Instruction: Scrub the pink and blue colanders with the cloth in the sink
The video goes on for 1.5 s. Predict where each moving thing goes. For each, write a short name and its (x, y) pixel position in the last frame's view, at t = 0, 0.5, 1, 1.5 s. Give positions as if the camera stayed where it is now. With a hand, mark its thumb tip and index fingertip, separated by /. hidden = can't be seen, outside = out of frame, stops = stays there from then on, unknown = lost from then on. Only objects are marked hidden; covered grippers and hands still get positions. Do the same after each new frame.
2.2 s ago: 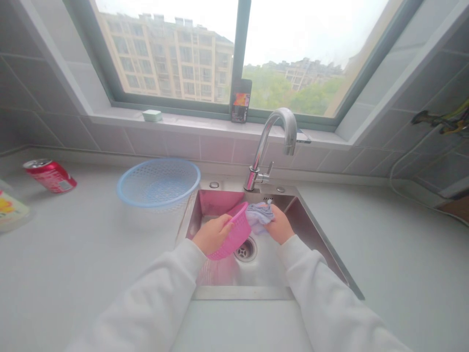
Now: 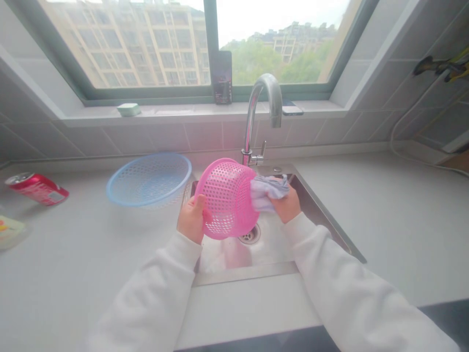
left hand: (203, 192)/(206, 206) (213, 196)/(210, 207) (210, 193)/(211, 199) (204, 191)/(209, 192)
right hand: (263, 191)/(264, 184) (270, 183)/(271, 178) (271, 185)/(270, 179) (264, 187)/(263, 183)

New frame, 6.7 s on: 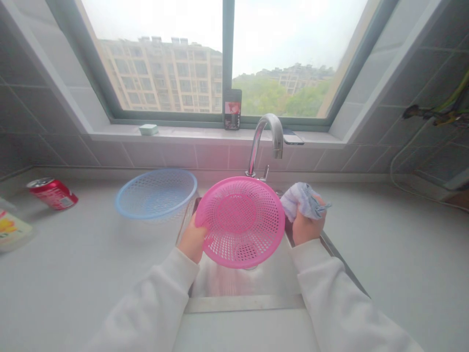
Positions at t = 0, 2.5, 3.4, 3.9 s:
pink plastic colander: (240, 222) (256, 232) (262, 239) (257, 236)
pale lavender cloth: (303, 201) (265, 208) (247, 230) (264, 209)
left hand: (220, 223)/(213, 206) (239, 248)/(231, 210) (242, 245)/(235, 213) (240, 244)/(236, 210)
right hand: (298, 201)/(305, 196) (260, 212)/(264, 204) (239, 232)/(237, 224) (258, 215)/(259, 206)

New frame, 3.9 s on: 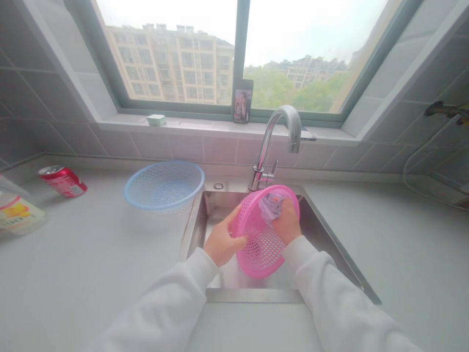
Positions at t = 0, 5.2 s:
pink plastic colander: (266, 232) (159, 183)
blue plastic colander: (164, 187) (261, 245)
pale lavender cloth: (272, 205) (248, 226)
left hand: (249, 240)/(245, 206) (238, 230)/(229, 237)
right hand: (266, 212)/(267, 202) (251, 224)/(248, 216)

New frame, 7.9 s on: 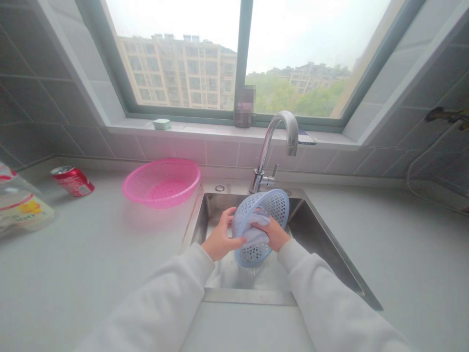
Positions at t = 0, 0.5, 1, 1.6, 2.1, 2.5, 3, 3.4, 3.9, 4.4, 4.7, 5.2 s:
blue plastic colander: (260, 227) (260, 228) (262, 230) (261, 230) (255, 236) (258, 232) (259, 233) (252, 232) (259, 233) (253, 235) (253, 228) (260, 230)
pale lavender cloth: (256, 229) (250, 243) (256, 223) (254, 225) (243, 250) (244, 240) (249, 228) (238, 250) (248, 228) (242, 245) (240, 247) (250, 223)
left hand: (246, 240)/(236, 210) (242, 237)/(232, 209) (245, 238)/(240, 209) (243, 233)/(238, 207) (235, 223)/(226, 206) (237, 226)/(232, 210) (242, 232)/(236, 209) (237, 227)/(230, 205) (242, 228)/(238, 206) (241, 229)/(238, 208) (236, 224)/(232, 205) (240, 227)/(237, 207)
right hand: (249, 222)/(248, 216) (240, 244)/(241, 237) (247, 219)/(245, 217) (249, 215)/(243, 214) (238, 250)/(237, 238) (238, 236)/(238, 226) (243, 222)/(243, 217) (236, 249)/(231, 238) (245, 217)/(241, 214) (237, 236)/(235, 227) (236, 241)/(234, 235) (242, 221)/(237, 217)

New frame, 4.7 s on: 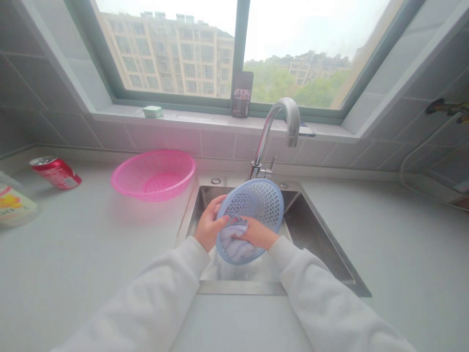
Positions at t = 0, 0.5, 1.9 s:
pale lavender cloth: (236, 240) (247, 216) (248, 227)
left hand: (232, 217)/(229, 198) (237, 221)/(234, 200) (242, 227)/(237, 201)
right hand: (232, 234)/(230, 227) (238, 214)/(233, 210) (234, 225)/(232, 219)

